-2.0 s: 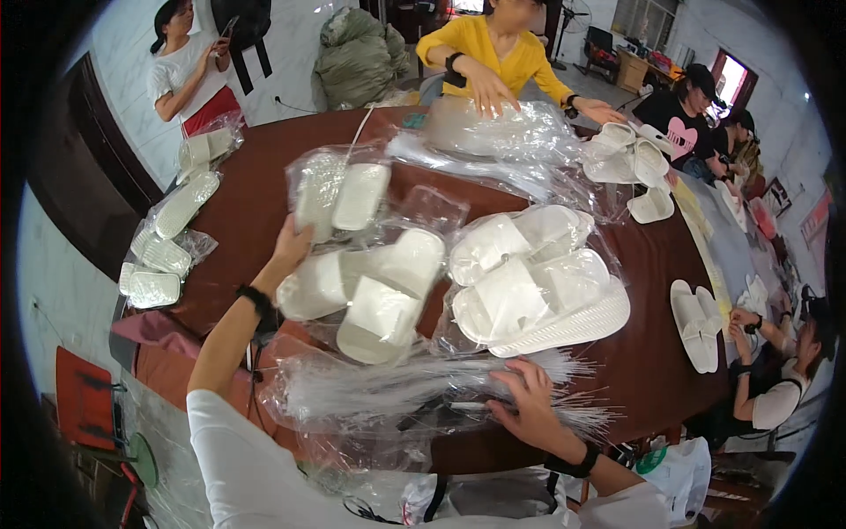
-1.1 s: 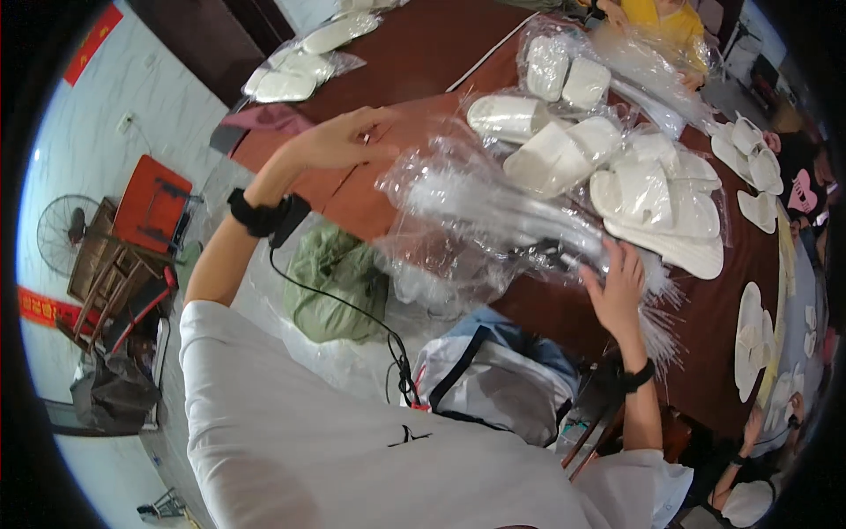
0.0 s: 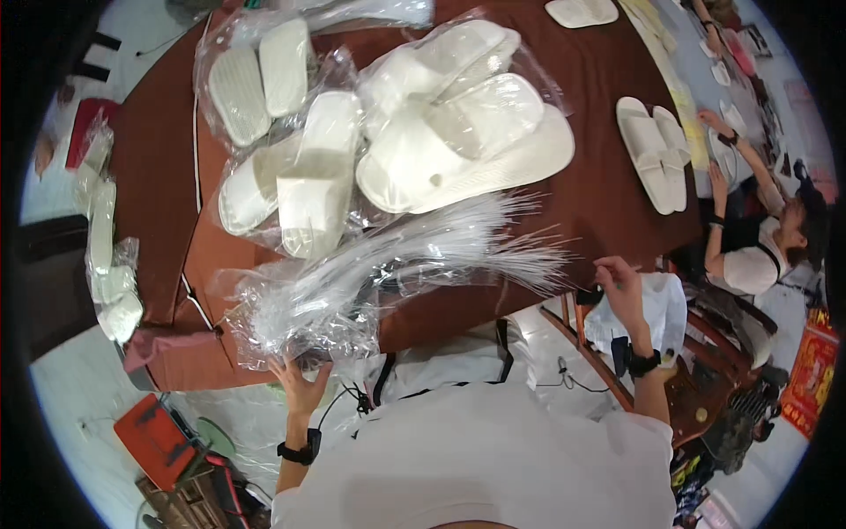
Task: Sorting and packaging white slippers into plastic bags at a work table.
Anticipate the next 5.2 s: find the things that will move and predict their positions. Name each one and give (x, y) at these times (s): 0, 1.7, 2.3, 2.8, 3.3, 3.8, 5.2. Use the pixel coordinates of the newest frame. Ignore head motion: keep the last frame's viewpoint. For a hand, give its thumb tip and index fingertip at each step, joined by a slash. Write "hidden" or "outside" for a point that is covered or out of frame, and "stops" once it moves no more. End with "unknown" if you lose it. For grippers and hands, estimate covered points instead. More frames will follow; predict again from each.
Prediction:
large green woven sack: (291, 362) (291, 362) (291, 362) (291, 362) (284, 356) (283, 363) (246, 418)
left hand: (326, 367)/(287, 341) (267, 446)/(258, 430) (284, 439)/(281, 430) (286, 372)/(268, 374) (281, 388)/(280, 382) (273, 408)/(278, 401) (247, 468)/(249, 459)
right hand: (601, 270)/(598, 265) (353, 354)/(347, 324) (309, 412)/(303, 407) (323, 382)/(320, 378) (319, 368)/(322, 356) (314, 362)/(321, 354) (284, 435)/(286, 427)

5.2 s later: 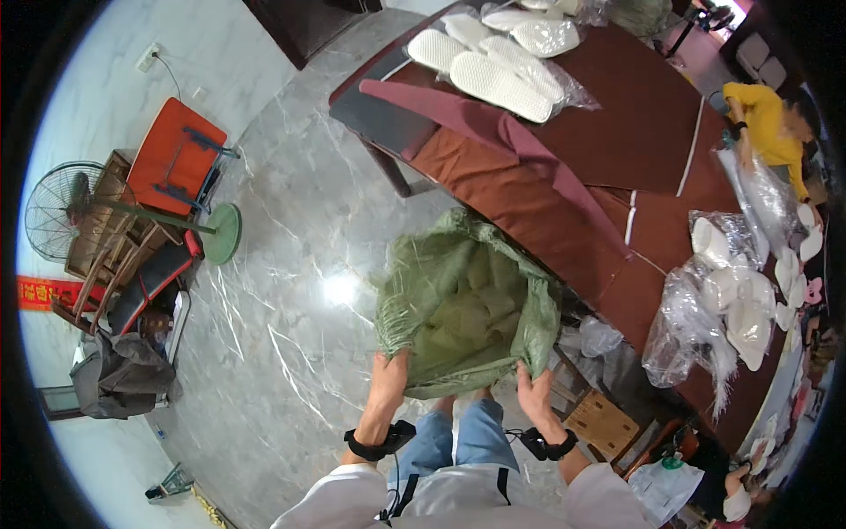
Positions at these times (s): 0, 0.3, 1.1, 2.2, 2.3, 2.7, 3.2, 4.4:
large green woven sack: (463, 307) (466, 347) (161, 382) hidden hidden (720, 209) (672, 222) hidden
left hand: (399, 348)/(406, 340) (395, 397)/(395, 374) unknown
right hand: (513, 367)/(516, 361) (466, 429)/(471, 398) (235, 509)/(225, 467) unknown

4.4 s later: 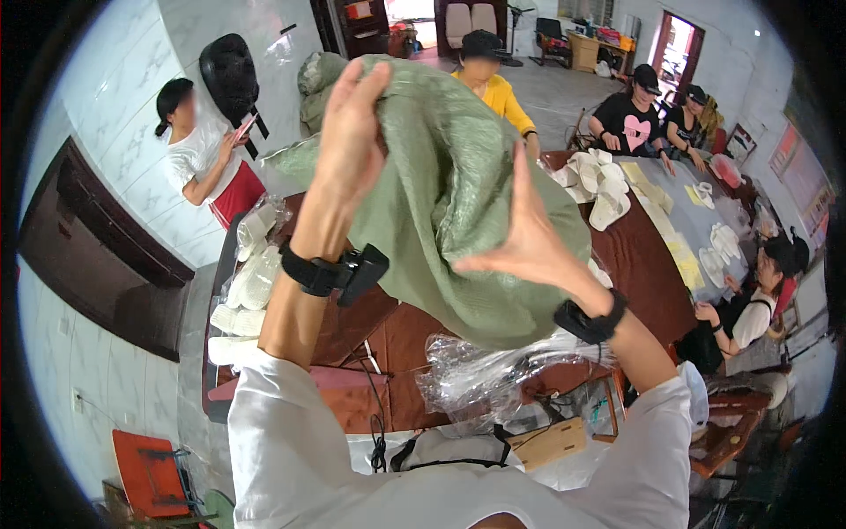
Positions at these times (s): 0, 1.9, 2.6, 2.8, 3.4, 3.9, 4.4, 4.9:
large green woven sack: (456, 198) (526, 156) (481, 161) (494, 147) (431, 144) (439, 115) (435, 152) (474, 149)
left hand: (390, 64)/(392, 56) outside outside (510, 127)/(456, 80) (454, 114)/(443, 97) (405, 67)/(404, 65) (482, 81)/(471, 82) (532, 89)/(522, 95)
right hand: (460, 260)/(516, 139) outside (522, 39)/(539, 27) (539, 50)/(540, 40) (535, 140)/(550, 125) (560, 34)/(561, 32) (506, 40)/(502, 32) (574, 246)/(575, 237)

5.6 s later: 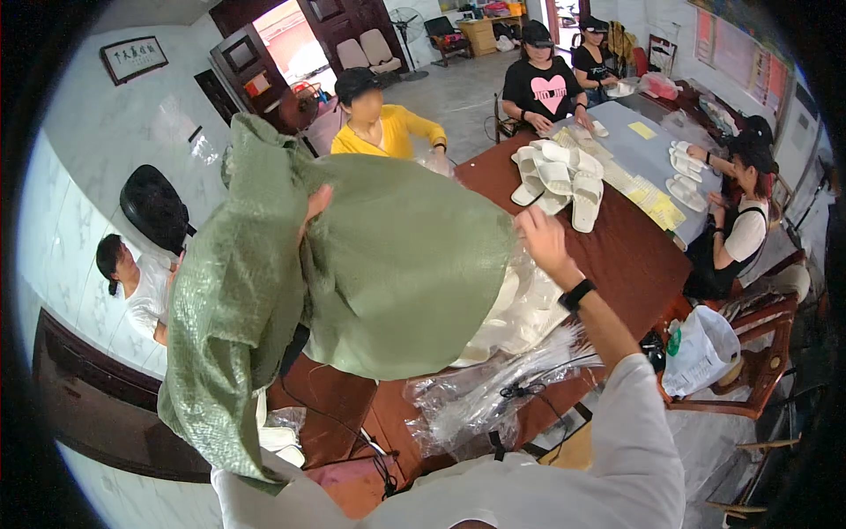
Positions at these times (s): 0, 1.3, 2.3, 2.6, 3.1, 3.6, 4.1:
large green woven sack: (337, 271) (234, 315) (249, 471) (266, 472) (262, 465) (238, 475) (253, 516)
bagged pair of white slippers: hidden hidden hidden hidden (407, 398) (410, 377) (413, 379)
left hand: (320, 203)/(342, 201) (135, 288)/(143, 275) (187, 475)/(190, 463) (203, 491)/(208, 480) (198, 489)/(202, 480) (166, 487)/(167, 477) outside/(172, 524)
right hand: (525, 227)/(525, 221) (488, 323)/(492, 319) (409, 305)/(403, 292) (422, 301)/(421, 275) (522, 324)/(525, 295) (438, 396)/(412, 381) (446, 349)/(434, 336)

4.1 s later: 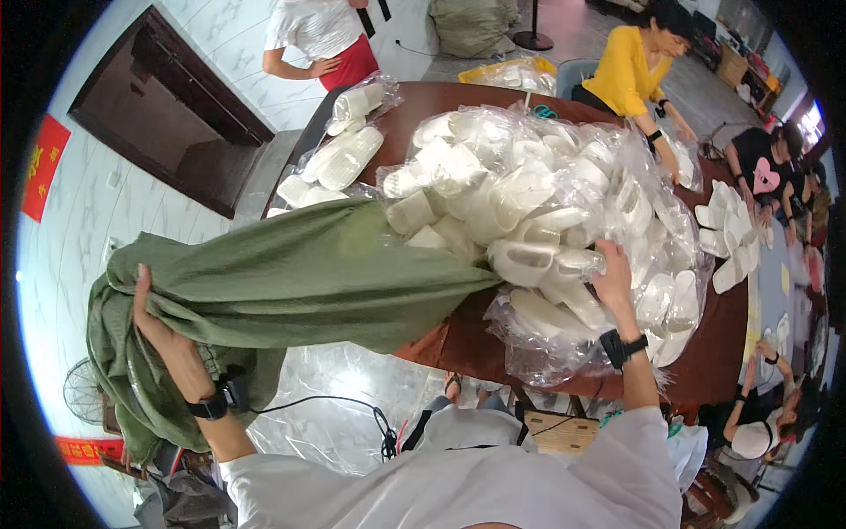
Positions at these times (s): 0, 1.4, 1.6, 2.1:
large green woven sack: (271, 291) (375, 330) (332, 325) (236, 284)
bagged pair of white slippers: (545, 264) (473, 241) stops
bagged pair of white slippers: (439, 241) (439, 241) (420, 250) (436, 195)
left hand: (141, 270)/(152, 255) (345, 347)/(351, 345) (279, 346)/(280, 346) (143, 306)/(145, 296)
right hand: (597, 267)/(598, 248) (405, 307)/(378, 295) (410, 275)/(384, 249) (436, 200)/(445, 166)

